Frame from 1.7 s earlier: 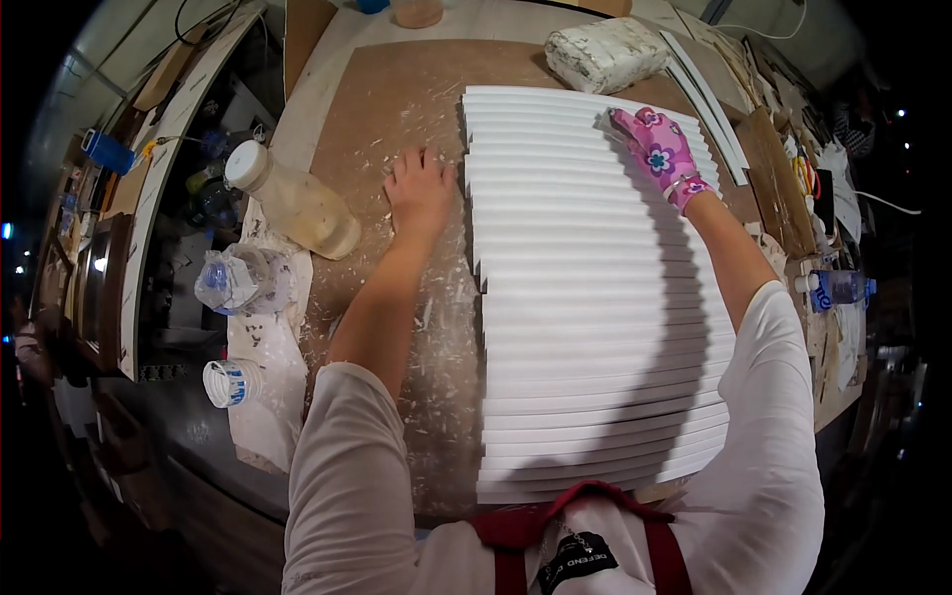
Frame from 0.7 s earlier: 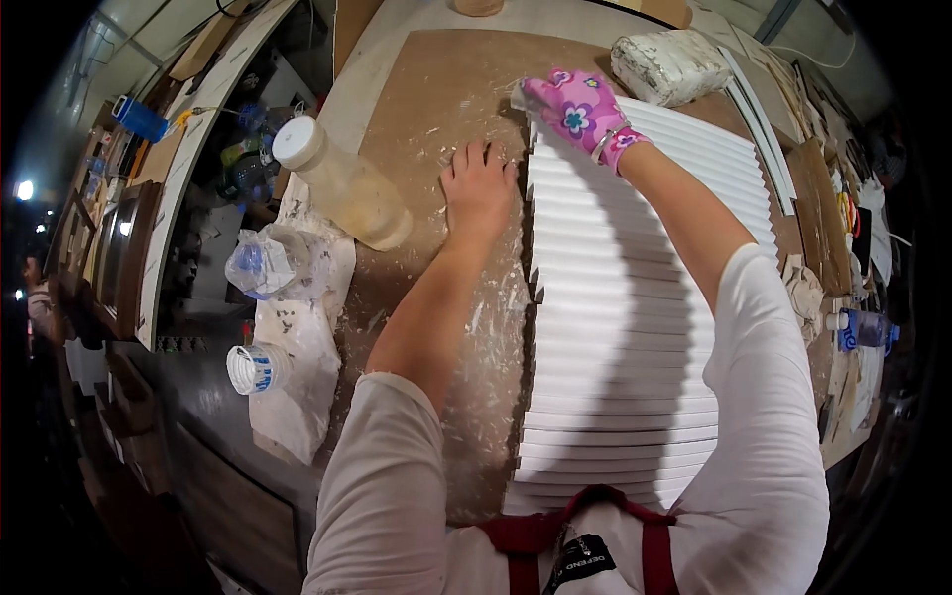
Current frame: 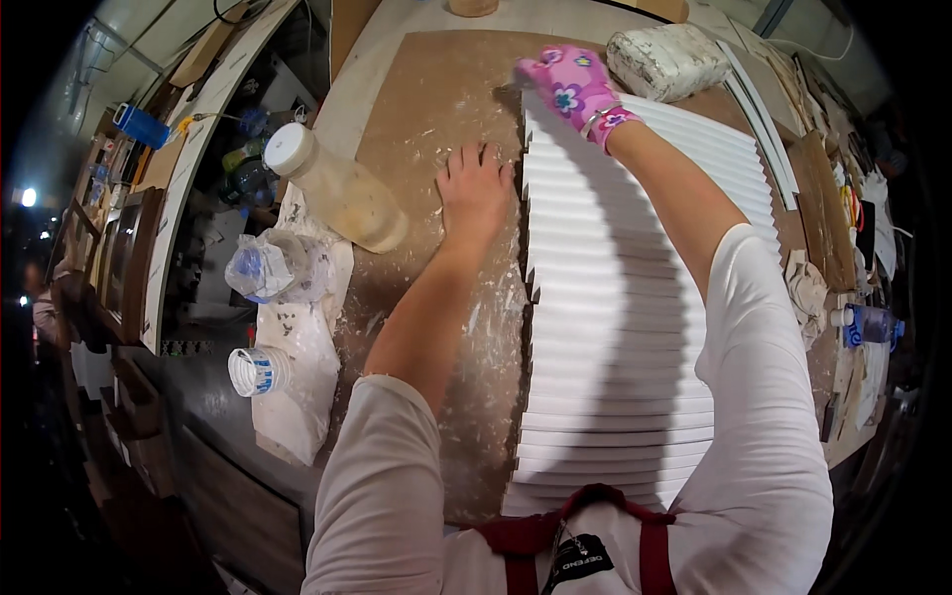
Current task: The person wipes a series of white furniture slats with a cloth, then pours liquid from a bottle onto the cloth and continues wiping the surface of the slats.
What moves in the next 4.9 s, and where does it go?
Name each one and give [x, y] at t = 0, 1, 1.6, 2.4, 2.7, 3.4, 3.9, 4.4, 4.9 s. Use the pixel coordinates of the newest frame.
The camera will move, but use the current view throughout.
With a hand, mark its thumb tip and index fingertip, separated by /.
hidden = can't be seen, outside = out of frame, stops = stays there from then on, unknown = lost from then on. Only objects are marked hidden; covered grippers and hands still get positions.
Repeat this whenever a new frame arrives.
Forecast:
gray sanding sponge: [524, 74] [499, 93] [600, 107] [521, 108] [567, 137] [749, 153] [717, 123] [540, 141] [526, 126]
right hand: [548, 71]/[537, 64] [532, 101]/[531, 98] [622, 114]/[623, 119] [551, 116]/[550, 105] [600, 148]/[596, 133] [738, 160]/[744, 153] [721, 130]/[715, 129] [574, 155]/[561, 140] [557, 136]/[543, 120]

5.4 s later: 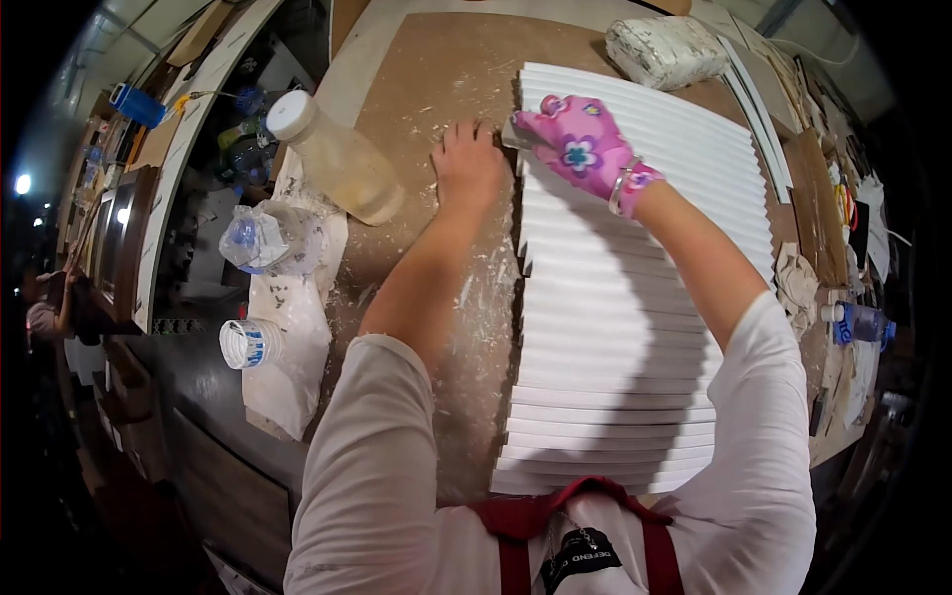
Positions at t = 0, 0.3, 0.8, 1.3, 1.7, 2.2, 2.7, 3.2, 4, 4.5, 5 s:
gray sanding sponge: [515, 132] [535, 115] [528, 114] [706, 167] [765, 192] [770, 213] [767, 210] [576, 181] [542, 223] [589, 246] [797, 255]
row of white slats: [637, 271] [637, 271] [637, 271] [637, 271] [637, 271] [637, 271] [637, 271] [637, 271] [638, 294] [635, 305] [632, 296]
left hand: [491, 148]/[485, 125] [493, 149]/[486, 127] [478, 148]/[470, 128] [476, 145]/[471, 125] [482, 144]/[474, 124] [486, 145]/[479, 123] [480, 143]/[476, 122] [477, 142]/[472, 123] [461, 172]/[471, 167] [448, 217]/[458, 201] [411, 249]/[430, 234]
right hand: [543, 135]/[531, 110] [566, 125]/[561, 103] [552, 123]/[549, 116] [714, 189]/[712, 177] [758, 211]/[764, 192] [766, 218]/[766, 208] [759, 219]/[761, 209] [596, 204]/[589, 180] [570, 247]/[574, 215] [602, 281]/[615, 245] [798, 259]/[790, 253]

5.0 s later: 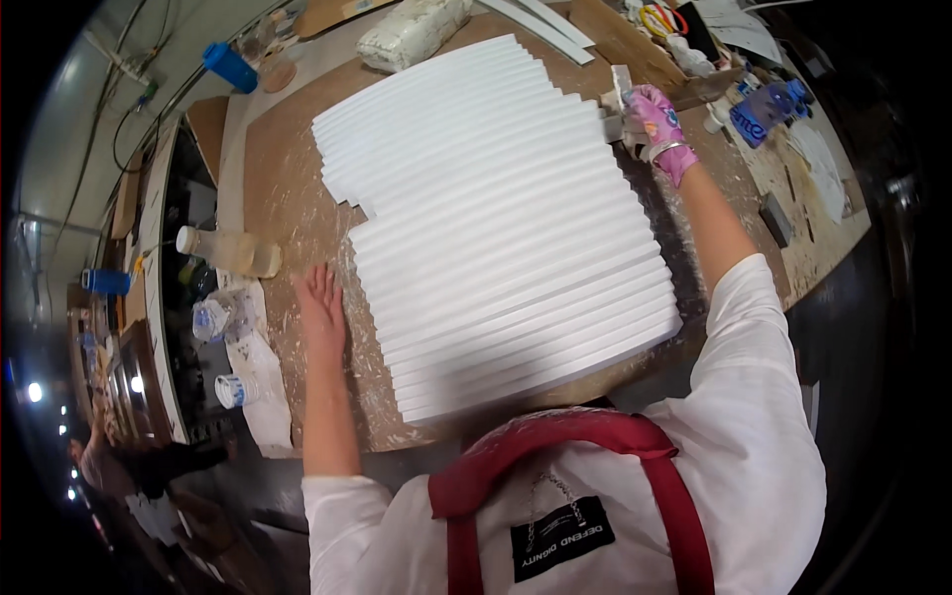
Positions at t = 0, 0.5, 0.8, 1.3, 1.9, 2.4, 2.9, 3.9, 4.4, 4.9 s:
gray sanding sponge: [620, 92] [574, 104] [582, 89] [368, 267] [264, 359] stops
beige cloth rag: [622, 116] [622, 116] [622, 116] [622, 116] [622, 116] [633, 122] [671, 153] [540, 331] [586, 298] [560, 333]
left hand: [291, 278]/[312, 264] [312, 218]/[329, 217] [295, 238]/[314, 228] [343, 384]/[353, 377] [384, 442]/[384, 440] [515, 430]/[513, 422] [539, 410]/[538, 401] [517, 390]/[530, 374] [550, 407]/[570, 394] [542, 409]/[562, 398]
right hand: [622, 94]/[619, 96] [588, 115]/[578, 111] [593, 96]/[588, 90] [389, 263]/[376, 242] [323, 338]/[315, 307] [655, 132]/[650, 104] [705, 126]/[696, 124] [558, 324]/[554, 299] [609, 335]/[599, 315] [597, 379]/[590, 347]

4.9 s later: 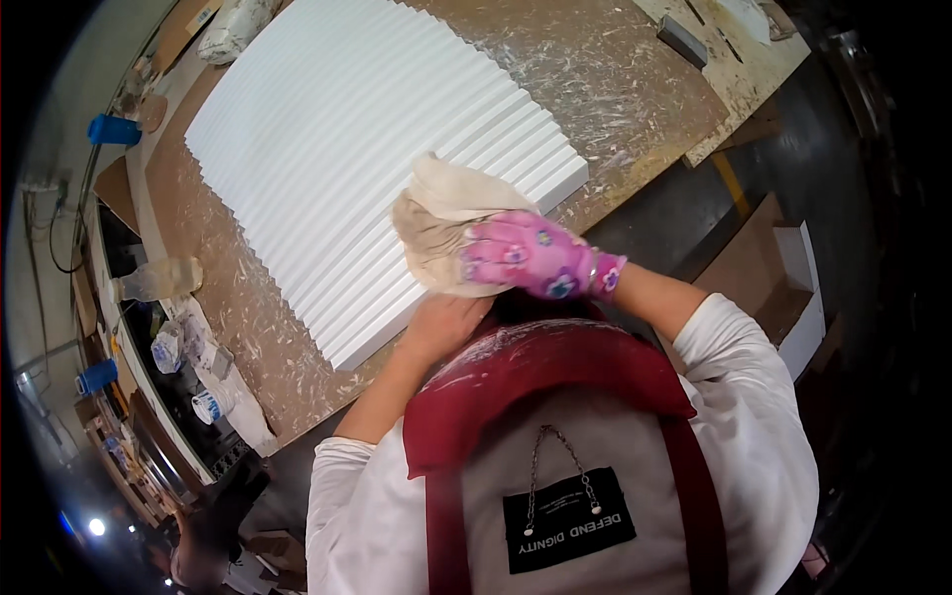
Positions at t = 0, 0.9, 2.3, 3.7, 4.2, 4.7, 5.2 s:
beige cloth rag: [451, 223] [495, 207] [460, 219] [292, 400] [293, 379] [279, 363] [302, 316]
left hand: [473, 312]/[488, 293] [477, 312]/[492, 290] [498, 263]/[491, 217] [319, 378]/[312, 377] [325, 370]/[309, 356] [306, 359]/[289, 352] [340, 311]/[324, 300]
right hand: [514, 260]/[490, 227] [508, 254]/[491, 237] [510, 207]/[474, 161] [507, 232]/[460, 181] stops

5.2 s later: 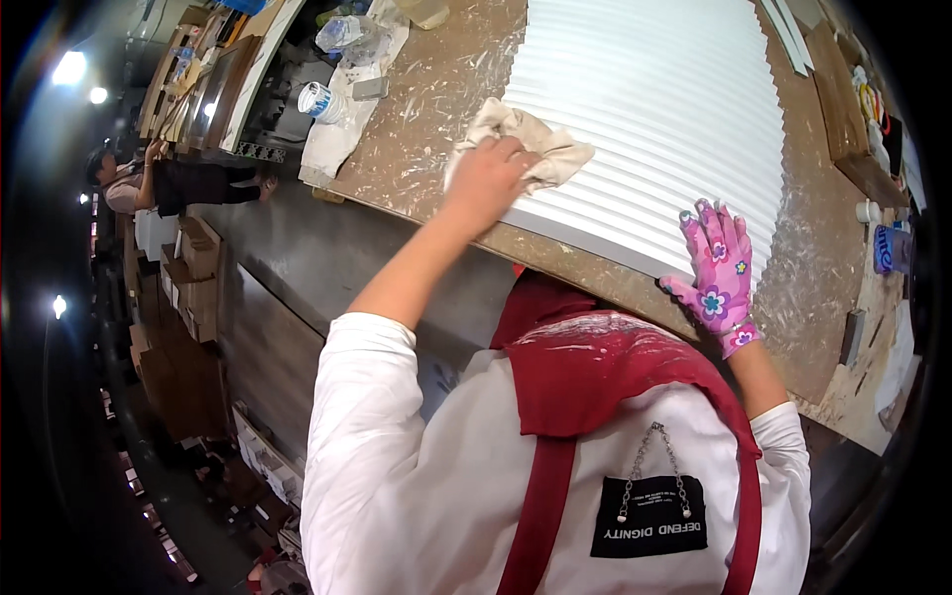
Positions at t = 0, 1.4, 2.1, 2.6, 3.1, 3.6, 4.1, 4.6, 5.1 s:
beige cloth rag: [521, 146] [509, 91] [508, 92] [633, 93] [674, 96] [647, 68] [588, 44] [632, 47] [657, 30]
left hand: [518, 174]/[518, 154] [507, 117]/[499, 98] [513, 101]/[499, 88] [628, 124]/[634, 92] [673, 128]/[670, 95] [658, 93]/[646, 64] [592, 57]/[584, 36] [631, 63]/[628, 38] [660, 52]/[657, 33]
right hand: [669, 278]/[689, 217] [672, 281]/[689, 221] [674, 208]/[688, 153] [672, 146]/[684, 99] [669, 155]/[678, 114] [667, 155]/[677, 111] [683, 92]/[690, 58] [686, 105]/[691, 73] [684, 99]/[691, 67]

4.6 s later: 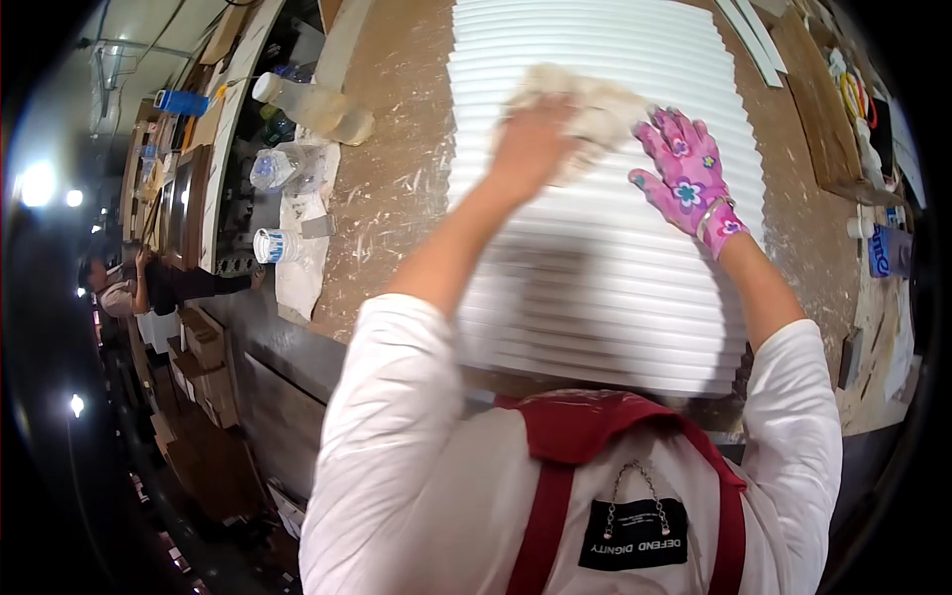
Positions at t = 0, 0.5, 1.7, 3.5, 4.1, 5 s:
beige cloth rag: [574, 119] [600, 88] [447, 28] [738, 317] [660, 325] [713, 314]
left hand: [577, 142]/[569, 107] [607, 117]/[600, 90] [438, 49]/[436, 41] [535, 366]/[553, 290] [554, 369]/[579, 297] unknown
right hand: [646, 177]/[647, 133] [642, 175]/[645, 128] [643, 163]/[647, 116] [714, 312]/[727, 278] [651, 351]/[664, 323] [697, 348]/[699, 315]

